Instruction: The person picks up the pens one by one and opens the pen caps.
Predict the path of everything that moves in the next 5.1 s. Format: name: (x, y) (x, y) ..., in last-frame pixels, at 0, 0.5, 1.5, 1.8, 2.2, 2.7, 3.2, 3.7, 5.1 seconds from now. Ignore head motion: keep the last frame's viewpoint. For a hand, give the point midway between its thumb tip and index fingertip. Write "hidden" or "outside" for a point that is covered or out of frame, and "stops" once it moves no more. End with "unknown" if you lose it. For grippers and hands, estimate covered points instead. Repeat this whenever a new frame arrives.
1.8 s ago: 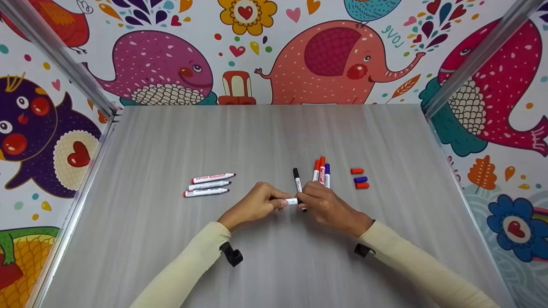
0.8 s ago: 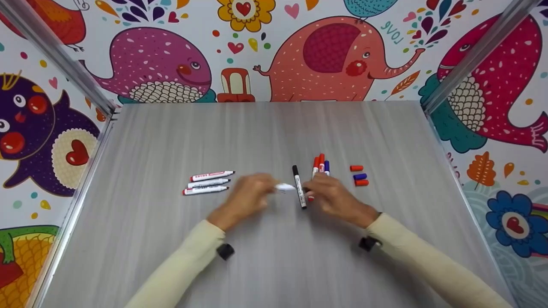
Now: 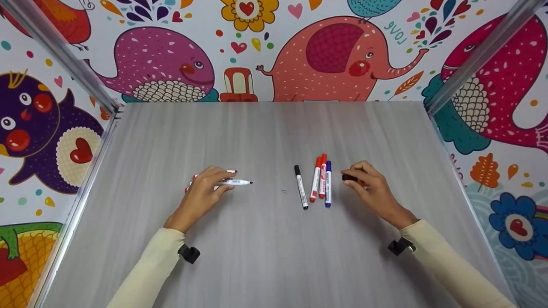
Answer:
white marker with black tip: (231, 182) (221, 187) (213, 194) (211, 195) (211, 196) (210, 198) (211, 198) (212, 198) (205, 202)
black marker cap: (348, 177) (349, 180) (354, 185) (357, 185) (359, 186) (362, 188) (362, 188) (362, 186) hidden
left hand: (235, 186) (224, 192) (215, 199) (214, 200) (213, 201) (212, 202) (213, 202) (214, 198) (247, 198)
right hand: (342, 182) (347, 187) (352, 192) (355, 192) (358, 192) (360, 192) (360, 193) (362, 191) (346, 183)

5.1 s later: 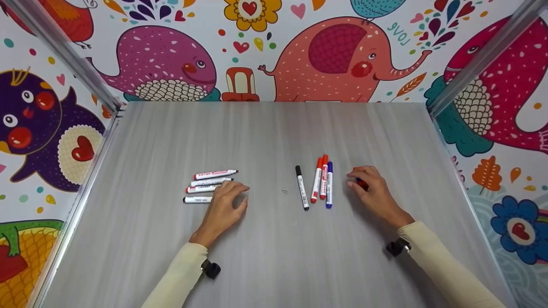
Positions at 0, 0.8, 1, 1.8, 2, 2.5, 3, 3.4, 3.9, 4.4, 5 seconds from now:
left hand: (248, 198) (266, 198) (270, 198) (287, 200) (291, 202) (296, 203) (300, 203) (302, 204) (308, 203) (306, 202) (298, 204)
right hand: (347, 184) (335, 182) (333, 181) (321, 181) (318, 180) (313, 179) (307, 178) (302, 178) (299, 177) stops

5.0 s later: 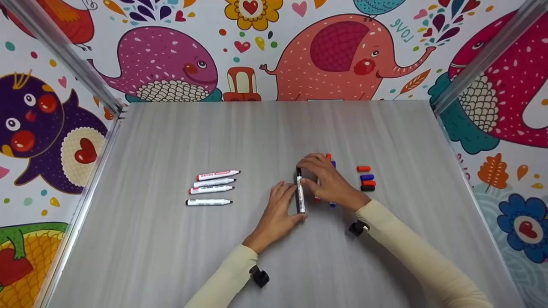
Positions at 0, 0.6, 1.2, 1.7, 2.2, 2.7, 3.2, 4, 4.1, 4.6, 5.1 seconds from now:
black marker cap: (299, 172) (298, 174) (304, 179) (311, 186) (312, 191) (311, 194) (312, 196) (309, 197) (309, 197) stops
right hand: (298, 177) (296, 180) (298, 185) (303, 193) (305, 200) (303, 202) stops

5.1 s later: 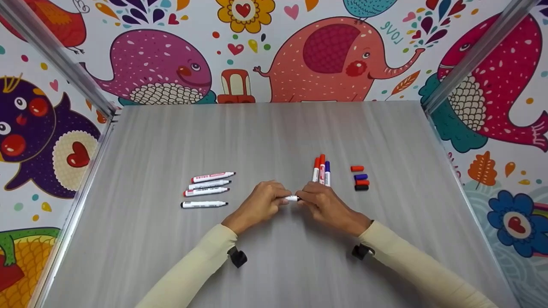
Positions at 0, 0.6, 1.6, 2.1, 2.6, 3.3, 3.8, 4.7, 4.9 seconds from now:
white marker with black tip and barcode: (289, 198) (290, 200) (293, 198) (296, 200) (297, 207) (293, 203) (232, 174) (211, 182) (209, 186)
black marker cap: (300, 198) (300, 200) (305, 198) (307, 201) (306, 209) (302, 206) (365, 172) (371, 181) (372, 184)
left hand: (290, 205) (292, 205) (292, 206) (292, 207) (293, 214) (289, 213) (235, 186) (215, 188) (213, 190)
right hand: (296, 204) (297, 206) (303, 206) (306, 210) (303, 218) (304, 217) (360, 185) (365, 187) (366, 190)

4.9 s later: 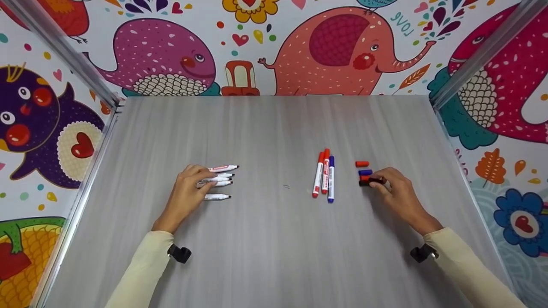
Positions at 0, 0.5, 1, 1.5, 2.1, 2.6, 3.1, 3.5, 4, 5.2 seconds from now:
black marker cap: (377, 181) (374, 187) (371, 189) (369, 188) stops
left hand: (216, 184) (215, 192) (214, 194) (214, 193) (211, 190) (230, 195) (247, 195) (264, 197) (281, 196) (310, 194)
right hand: (370, 186) (370, 192) (368, 194) (366, 194) (367, 191) (364, 186) (355, 180) (347, 177) (336, 175) (322, 163)

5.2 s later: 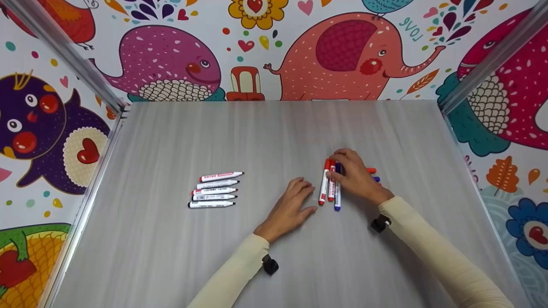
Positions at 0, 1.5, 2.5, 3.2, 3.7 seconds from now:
white marker with red end: (325, 183) (317, 193) (310, 202) (304, 202) (302, 201)
red marker cap: (328, 163) (320, 169) (320, 180) (322, 194) (320, 200)
left hand: (316, 202) (316, 205) (315, 209) (310, 212) (308, 209)
right hand: (328, 170) (318, 172) (314, 183) (315, 199) (315, 205)

